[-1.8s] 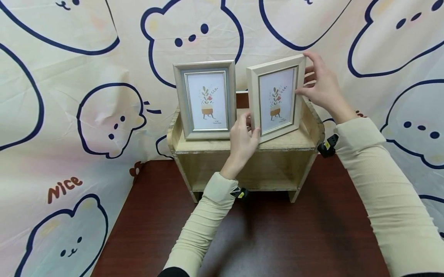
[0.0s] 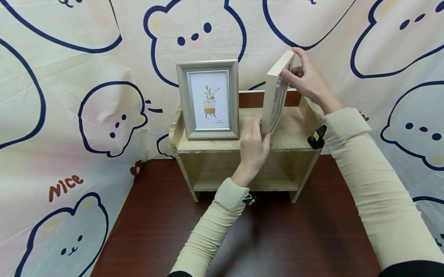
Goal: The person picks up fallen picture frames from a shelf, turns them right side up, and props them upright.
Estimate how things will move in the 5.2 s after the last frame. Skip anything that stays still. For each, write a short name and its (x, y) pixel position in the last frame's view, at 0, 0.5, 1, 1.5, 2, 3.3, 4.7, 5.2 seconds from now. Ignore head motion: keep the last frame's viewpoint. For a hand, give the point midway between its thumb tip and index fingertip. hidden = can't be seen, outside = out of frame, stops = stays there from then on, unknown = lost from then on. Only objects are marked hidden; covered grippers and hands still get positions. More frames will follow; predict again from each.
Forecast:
left hand: (262, 126) (266, 127) (266, 127) (266, 127) (266, 120) (250, 117) (251, 118) (270, 119)
right hand: (283, 58) (279, 59) (274, 71) (272, 74) (274, 74) (265, 74) (261, 75) (259, 74)

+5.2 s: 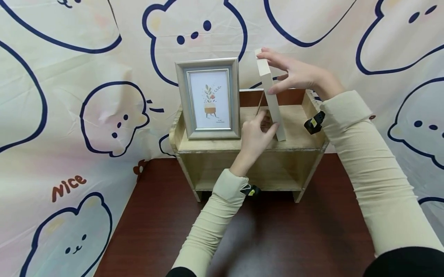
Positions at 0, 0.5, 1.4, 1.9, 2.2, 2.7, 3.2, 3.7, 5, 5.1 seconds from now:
right hand: (259, 73) (259, 73) (262, 71) (264, 70) (267, 65) (271, 65) (272, 64) (277, 63) (284, 62) (284, 62)

